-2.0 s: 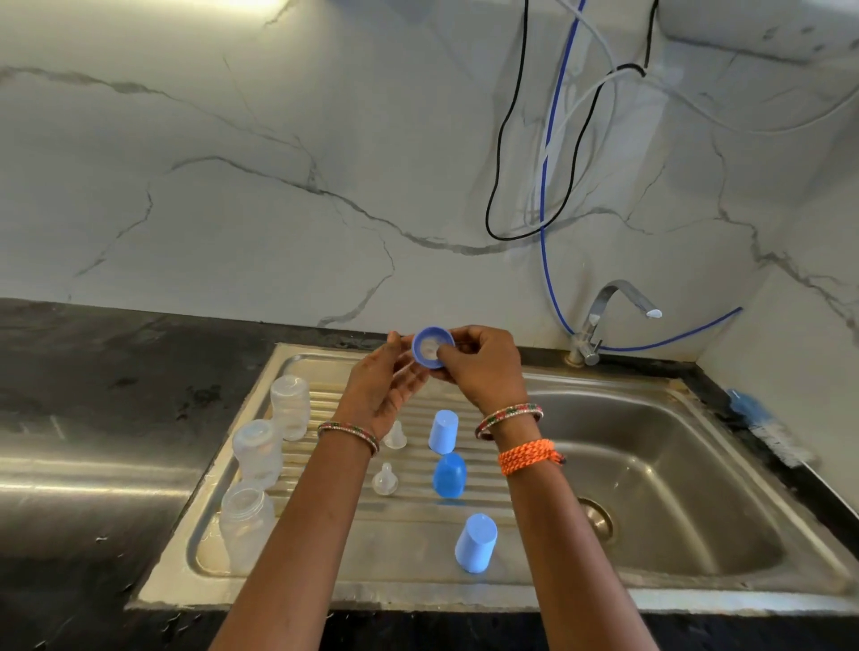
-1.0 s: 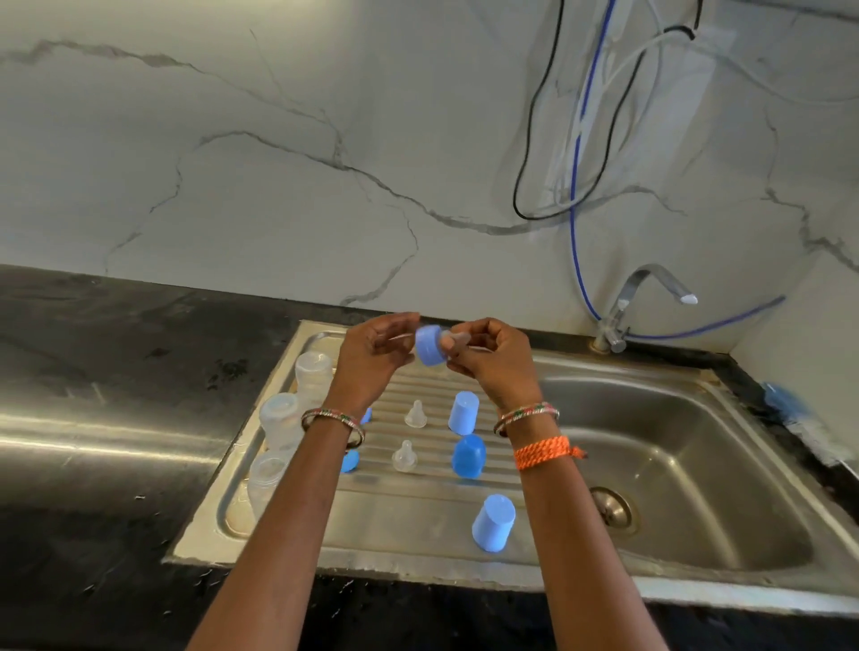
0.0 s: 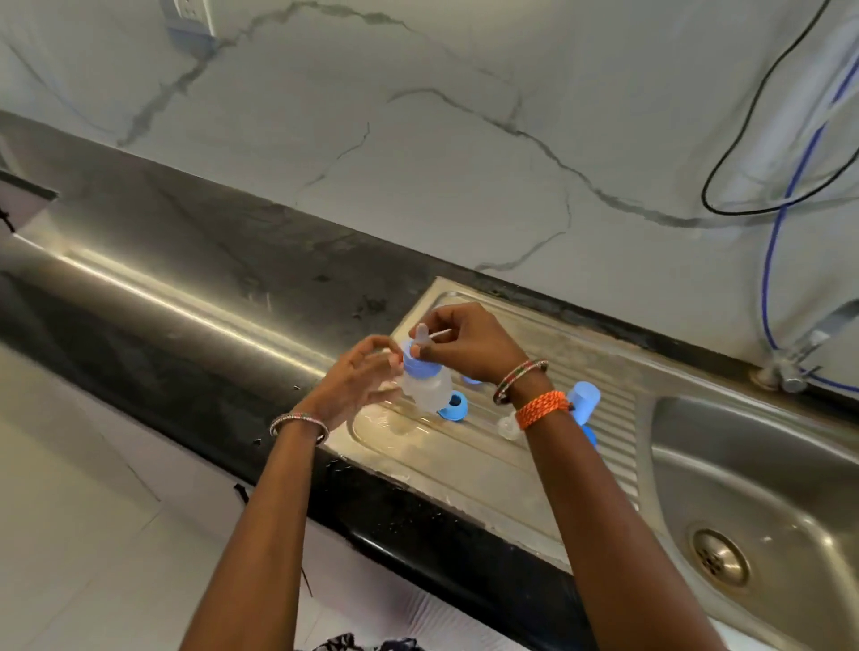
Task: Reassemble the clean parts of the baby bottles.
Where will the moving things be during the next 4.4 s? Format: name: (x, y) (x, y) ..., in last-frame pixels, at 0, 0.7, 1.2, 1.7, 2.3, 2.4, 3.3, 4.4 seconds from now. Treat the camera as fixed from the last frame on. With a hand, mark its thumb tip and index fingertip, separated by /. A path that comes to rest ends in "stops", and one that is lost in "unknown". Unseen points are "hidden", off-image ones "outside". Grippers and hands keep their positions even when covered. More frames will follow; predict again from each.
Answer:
clear baby bottle: (425, 387) (491, 442) (532, 383) (557, 382) (571, 420) (575, 417) (616, 409) (617, 365)
periwinkle screw ring: (421, 360) (503, 402) (559, 356) (581, 336) hidden hidden (652, 378) (657, 325)
clear silicone nipple: (421, 337) (518, 385) (582, 334) (598, 312) (624, 380) (623, 393) (673, 364) hidden
periwinkle bottle cap: (599, 516) (599, 516) (599, 516) (599, 516) (599, 516) (599, 516) (764, 438) (685, 301)
left hand: (409, 364)/(407, 352) (509, 456)/(503, 420) (559, 394)/(554, 369) (588, 371)/(582, 371) (582, 415)/(579, 388) (582, 425)/(577, 391) (643, 402)/(618, 389) (654, 343)/(631, 343)
right hand: (411, 347)/(413, 338) (505, 391)/(510, 390) (550, 325)/(577, 351) (567, 316)/(574, 318) (583, 359)/(587, 387) (581, 358)/(584, 391) (772, 451)/(752, 450) (716, 276)/(698, 268)

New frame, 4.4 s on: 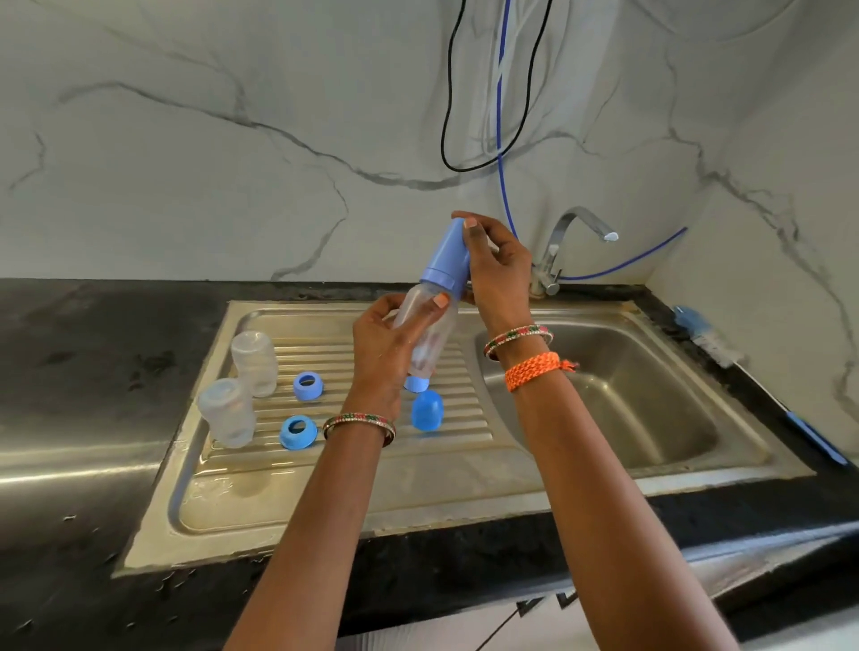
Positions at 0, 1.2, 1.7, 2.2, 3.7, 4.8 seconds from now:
clear baby bottle: (424, 330) (422, 307) stops
clear baby bottle with blue print: (227, 412) (227, 412) (227, 412) (227, 412) (610, 321) (361, 469)
periwinkle bottle cap: (451, 255) (427, 269) stops
left hand: (444, 299)/(428, 305) (366, 298)/(375, 291) (396, 297)/(407, 286) (231, 313)/(242, 304) (496, 350)/(511, 348) (307, 496)/(309, 448)
right hand: (468, 226)/(453, 222) (416, 294)/(432, 283) (407, 289)/(456, 265) (239, 394)/(273, 330) (580, 327)/(615, 323) (381, 420)/(368, 416)

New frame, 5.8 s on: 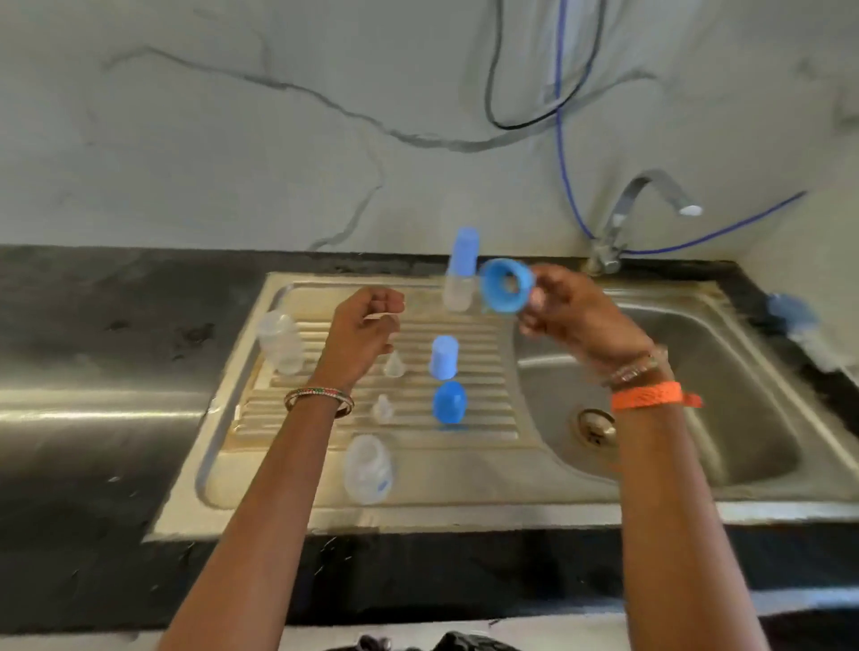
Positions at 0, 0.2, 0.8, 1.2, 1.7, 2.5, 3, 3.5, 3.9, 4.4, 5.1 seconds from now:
bright blue screw ring: (507, 285) (583, 432) (566, 323) (412, 329) (353, 351) (537, 331) (555, 348) (545, 315) (538, 316) (497, 285) (495, 306)
clear silicone nipple: (383, 409) (383, 409) (383, 409) (383, 409) (391, 370) (614, 395) (559, 324) (556, 302) (538, 314) (499, 286) (497, 309)
left hand: (392, 323)/(401, 302) (466, 330)/(481, 312) (527, 367)/(527, 333) (408, 346)/(407, 322) (354, 365)/(351, 337) (539, 331)/(537, 330) (545, 339)/(557, 348) (533, 313)/(548, 312) (534, 316)/(542, 303) (480, 285)/(509, 283) (488, 305)/(500, 298)
right hand: (510, 297)/(505, 287) (577, 436)/(581, 447) (574, 336)/(560, 333) (423, 346)/(415, 344) (401, 362)/(392, 359) (630, 391)/(635, 394) (571, 326)/(569, 313) (555, 301)/(552, 298) (571, 331)/(527, 302) (492, 317)/(490, 282) (472, 320)/(486, 293)

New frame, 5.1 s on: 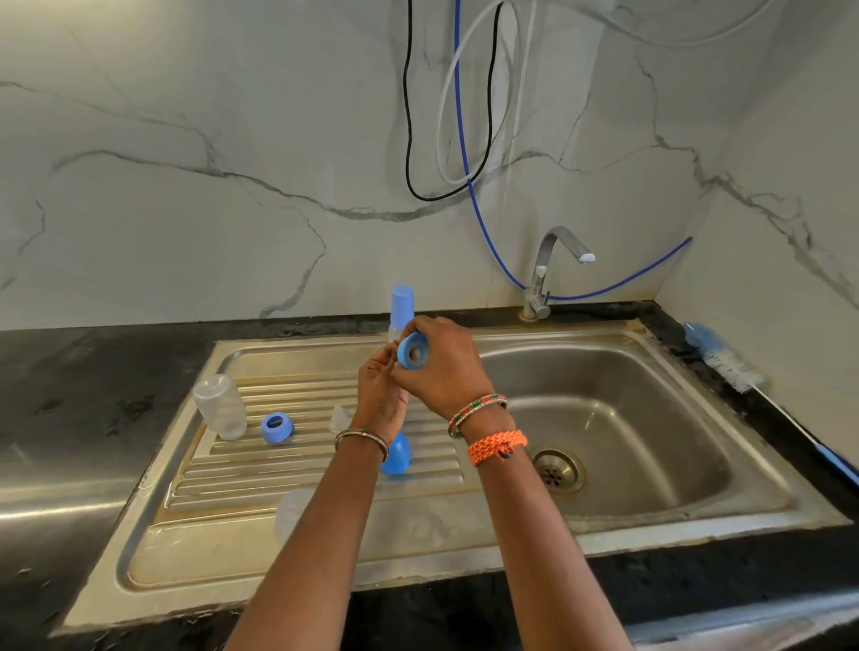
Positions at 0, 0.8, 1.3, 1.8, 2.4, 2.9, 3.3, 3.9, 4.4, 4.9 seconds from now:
clear baby bottle with blue print: (291, 513) (291, 513) (291, 513) (291, 513) (291, 513) (291, 513) (291, 513) (309, 538) (333, 407) (417, 356)
bright blue screw ring: (413, 350) (465, 333) (463, 344) (457, 346) (436, 358) (416, 379) (324, 445) (294, 491) (365, 349) (431, 305)
clear silicone nipple: (415, 353) (457, 340) (462, 345) (457, 346) (450, 353) (437, 372) (338, 427) (301, 473) (370, 326) (438, 283)
left hand: (411, 351)/(420, 343) (439, 330)/(447, 330) (451, 335)/(453, 329) (447, 336)/(448, 333) (430, 349)/(436, 347) (408, 380)/(411, 359) (263, 456)/(278, 412) (323, 536)/(307, 505) (349, 361)/(371, 373) (424, 317)/(423, 338)
right hand: (390, 364)/(401, 339) (440, 335)/(453, 318) (477, 343)/(468, 322) (465, 336)/(463, 326) (447, 341)/(455, 333) (432, 362)/(430, 366) (326, 453)/(325, 418) (286, 495)/(295, 469) (358, 339)/(359, 335) (460, 295)/(438, 295)

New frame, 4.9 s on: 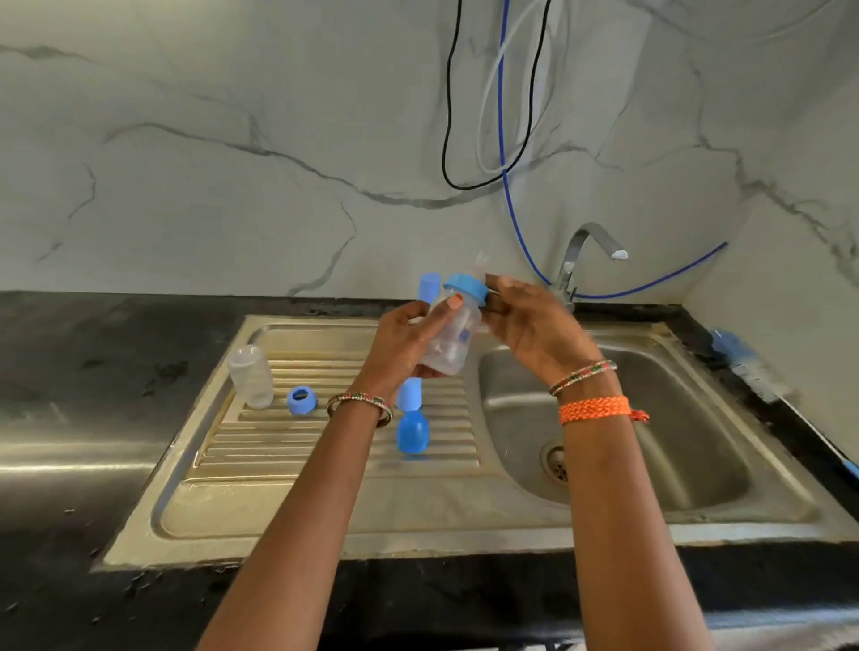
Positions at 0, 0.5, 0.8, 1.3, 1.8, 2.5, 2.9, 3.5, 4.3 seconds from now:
clear baby bottle with blue print: (450, 337) (470, 352) (466, 337) (369, 362) (431, 345) (498, 356) (520, 355) (433, 286) (378, 337)
bright blue screw ring: (466, 289) (473, 292) (478, 294) (376, 337) (439, 315) (508, 326) (543, 322) hidden hidden
clear silicone nipple: (478, 266) (506, 302) (488, 273) (383, 316) (445, 297) (515, 310) (556, 305) hidden hidden
bright blue dome cap: (412, 434) (412, 434) (412, 434) (412, 434) (507, 319) (609, 373) (570, 285) (453, 240) (405, 300)
left hand: (459, 299)/(455, 321) (491, 336)/(472, 351) (465, 300)/(486, 324) (392, 353)/(362, 359) (448, 324)/(424, 341) (504, 335)/(508, 346) (531, 328)/(531, 339) (450, 244)/(433, 295) (311, 325)/(306, 312)
right hand: (495, 280)/(473, 280) (459, 304)/(457, 310) (473, 290)/(456, 285) (411, 341)/(440, 343) (493, 306)/(505, 321) (599, 368)/(633, 373) (578, 271)/(569, 259) (458, 228)/(446, 220) (380, 323)/(407, 275)

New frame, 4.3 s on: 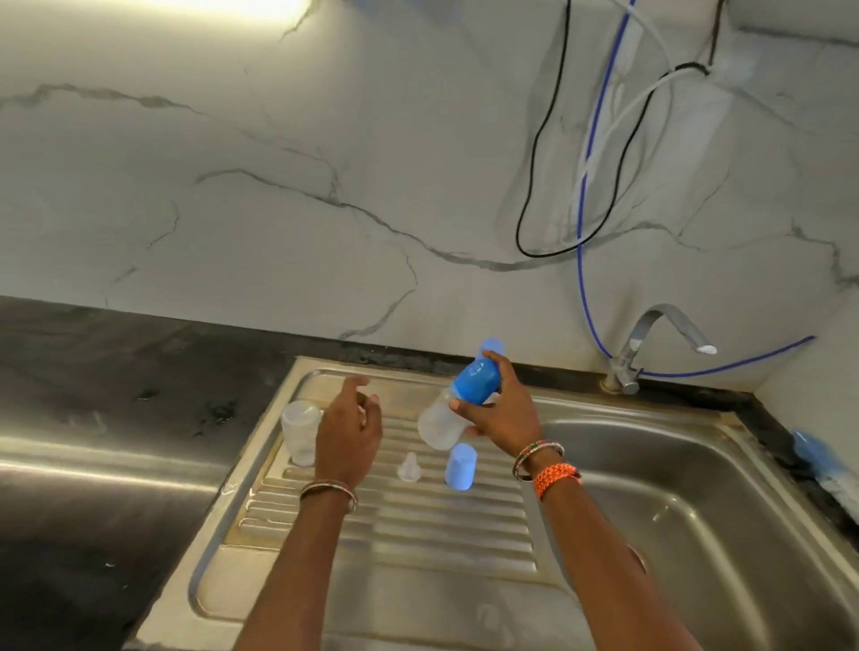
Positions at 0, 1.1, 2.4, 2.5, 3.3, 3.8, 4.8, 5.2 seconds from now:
clear baby bottle with blue print: (446, 419) (393, 364) (399, 388) stops
clear baby bottle: (301, 432) (301, 432) (301, 432) (301, 432) (301, 432) (557, 350) (453, 497) (385, 577)
bright blue dome cap: (476, 380) (436, 343) (407, 357) stops
left hand: (375, 393)/(370, 377) (415, 373)/(401, 351) (337, 362)/(342, 352) (340, 364)/(346, 355) (264, 391)/(269, 366) (417, 402)/(436, 387) (435, 492)/(442, 479) (366, 599)/(371, 549)
right hand: (447, 401)/(479, 351) (450, 354)/(449, 326) (393, 382)/(410, 352) (390, 383)/(405, 352) (280, 444)/(292, 392) (535, 356)/(567, 320) (458, 528)/(458, 518) (411, 592)/(395, 570)

